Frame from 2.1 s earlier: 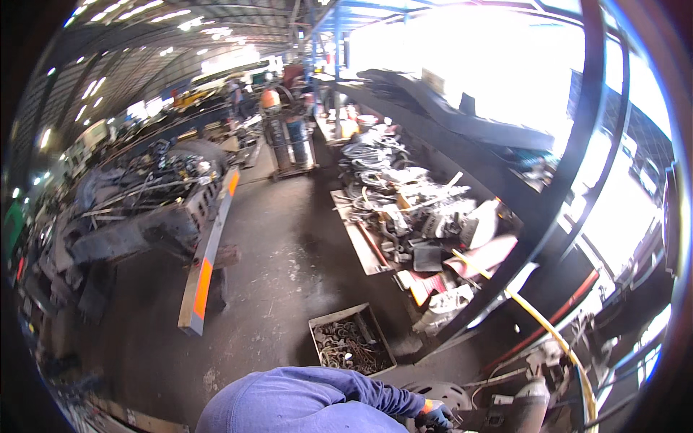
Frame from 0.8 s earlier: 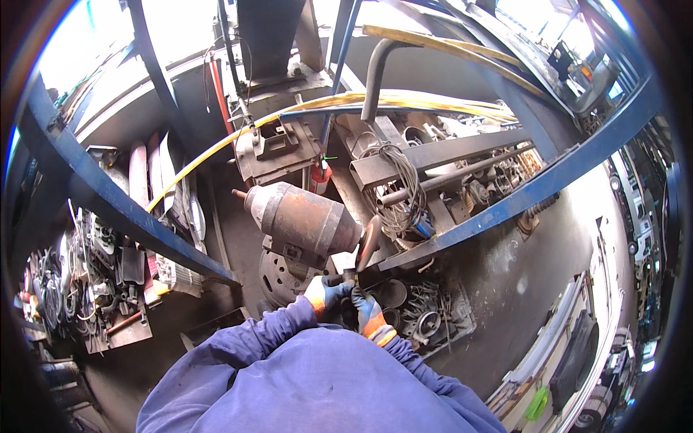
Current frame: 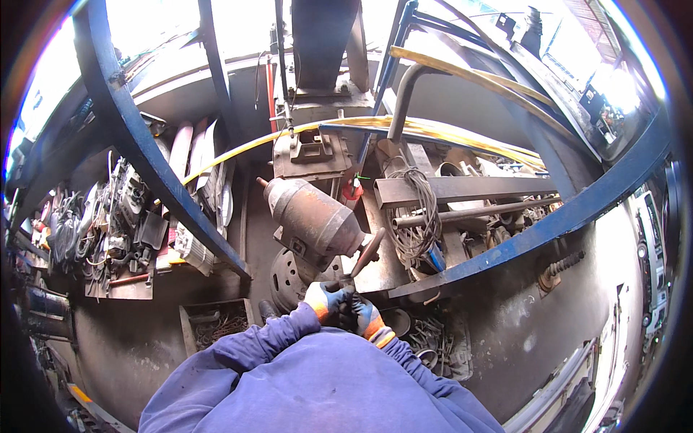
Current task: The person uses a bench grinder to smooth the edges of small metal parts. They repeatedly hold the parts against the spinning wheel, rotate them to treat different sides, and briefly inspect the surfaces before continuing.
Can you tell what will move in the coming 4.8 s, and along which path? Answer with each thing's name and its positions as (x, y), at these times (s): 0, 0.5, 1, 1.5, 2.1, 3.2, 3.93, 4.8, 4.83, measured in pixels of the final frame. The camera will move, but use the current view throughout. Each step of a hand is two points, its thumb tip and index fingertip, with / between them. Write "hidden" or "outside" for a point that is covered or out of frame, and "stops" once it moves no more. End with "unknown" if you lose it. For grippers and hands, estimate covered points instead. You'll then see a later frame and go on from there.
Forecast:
left hand: (351, 289)/(350, 291) (349, 289)/(348, 291) (339, 297)/(343, 294) (355, 292)/(354, 292) (355, 291)/(344, 287) (338, 301)/(345, 301) (347, 290)/(346, 291) (347, 295)/(348, 290) (347, 296)/(349, 290)
right hand: (354, 292)/(345, 301) (352, 291)/(343, 300) (345, 296)/(335, 305) (358, 290)/(346, 302) (352, 291)/(349, 302) (345, 300)/(332, 310) (346, 292)/(335, 302) stops

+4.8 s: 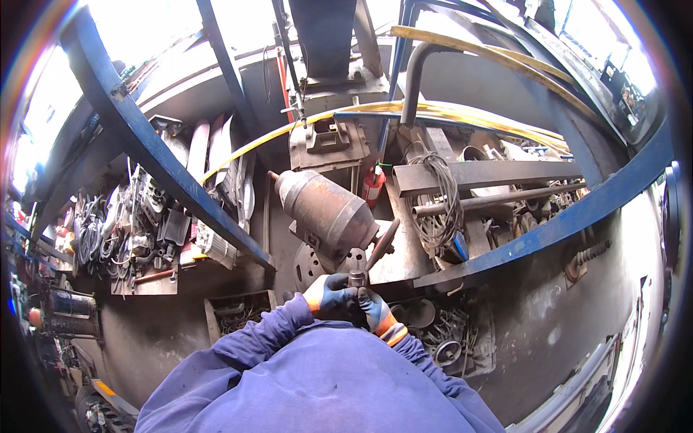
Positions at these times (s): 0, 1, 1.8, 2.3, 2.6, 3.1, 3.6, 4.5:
right hand: (363, 288)/(348, 295) (362, 285)/(357, 290) (361, 289)/(365, 290) (357, 298)/(370, 286) (363, 297)/(373, 286) (362, 292)/(372, 285) (356, 301)/(372, 288) (359, 283)/(356, 284)

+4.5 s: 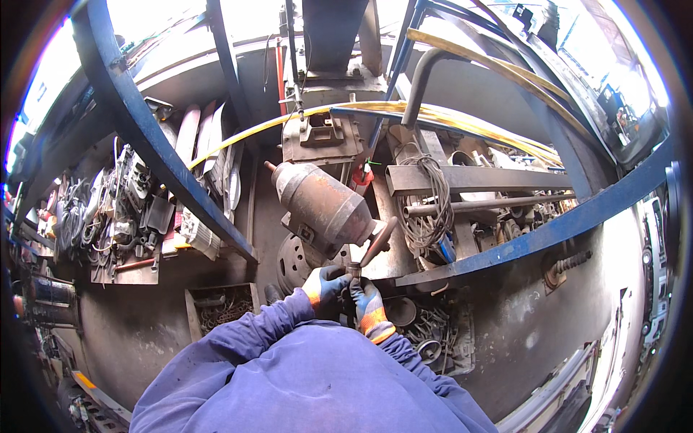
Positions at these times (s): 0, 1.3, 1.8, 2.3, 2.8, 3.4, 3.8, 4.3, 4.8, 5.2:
small cylindrical metal part: (354, 273) (355, 274) (356, 285) (353, 307) (340, 304) (325, 293) (345, 291) (353, 283) (360, 278) (357, 277)
left hand: (349, 277)/(351, 274) (360, 283)/(362, 282) (349, 287)/(359, 291) (340, 299)/(354, 301) (329, 310)/(345, 294) (310, 301)/(329, 280) (337, 300)/(347, 282) (347, 284)/(349, 278) (359, 277)/(361, 281) (354, 277)/(354, 280)
right hand: (352, 280)/(348, 280) (354, 287)/(367, 284) (350, 297)/(367, 289) (350, 317)/(362, 299) (343, 318)/(358, 304) (322, 307)/(342, 291) (342, 308)/(356, 288) (349, 291)/(361, 287) (360, 283)/(369, 281) (356, 281)/(366, 280)

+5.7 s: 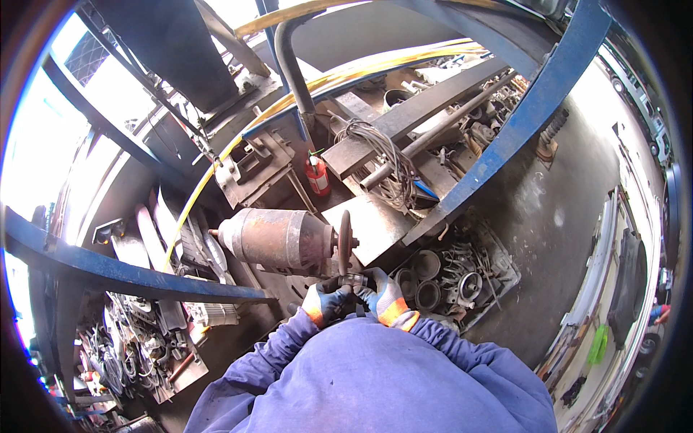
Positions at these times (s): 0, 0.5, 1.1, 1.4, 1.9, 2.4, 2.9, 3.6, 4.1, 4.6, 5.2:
small cylindrical metal part: (353, 281) (344, 281) (337, 281) (337, 290) (336, 283) (343, 277) (355, 279) (346, 281) (339, 277) hidden hidden
left hand: (349, 286)/(355, 282) (342, 289)/(345, 288) (332, 285)/(339, 285) (331, 287)/(337, 285) (323, 281)/(335, 280) (347, 276)/(355, 272) (349, 288)/(354, 287) (342, 287)/(347, 288) (341, 273)/(349, 269) (374, 241)/(381, 234) (361, 244)/(369, 233)
right hand: (354, 289)/(364, 273) (345, 289)/(362, 275) (340, 287)/(351, 272) (335, 287)/(348, 264) (336, 285)/(354, 265) (344, 280)/(359, 262) (356, 286)/(367, 278) (350, 289)/(359, 276) (343, 280)/(358, 268) (339, 276)/(355, 265) (334, 281)/(355, 269)

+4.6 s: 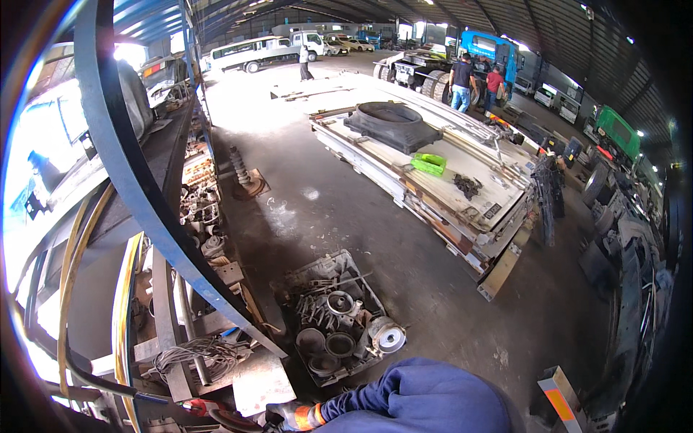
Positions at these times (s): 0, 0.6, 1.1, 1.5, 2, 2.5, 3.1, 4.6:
left hand: (245, 397)/(243, 389) (245, 407)/(240, 397) (258, 407)/(252, 399) (296, 427)/(282, 416) (283, 427)/(281, 421) (280, 424)/(282, 422) (284, 425)/(283, 421) outside/(278, 429)

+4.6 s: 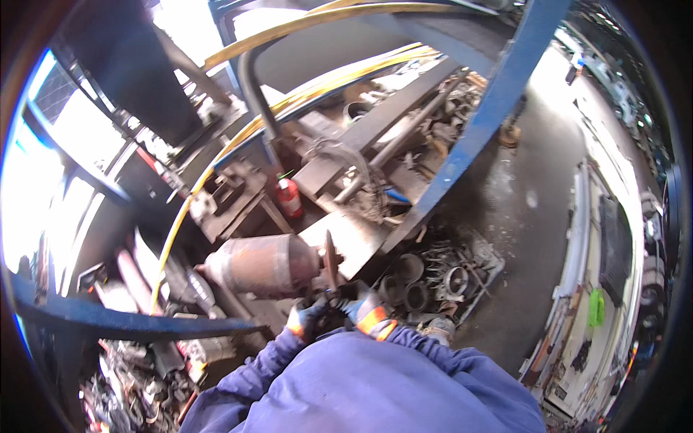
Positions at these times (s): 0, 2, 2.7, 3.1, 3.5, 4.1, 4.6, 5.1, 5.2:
left hand: (324, 300)/(332, 297) (343, 301)/(348, 294) (339, 301)/(343, 296) (341, 302)/(344, 298) (342, 310)/(346, 300) (332, 299)/(343, 302) (329, 301)/(338, 305) (340, 300)/(345, 298) (340, 299)/(346, 298)
right hand: (331, 300)/(339, 292) (348, 295)/(351, 291) (344, 296)/(348, 292) (345, 296)/(347, 293) (335, 301)/(340, 286) (334, 293)/(344, 280) (333, 295)/(343, 278) (343, 299)/(352, 291) (343, 300)/(353, 292)

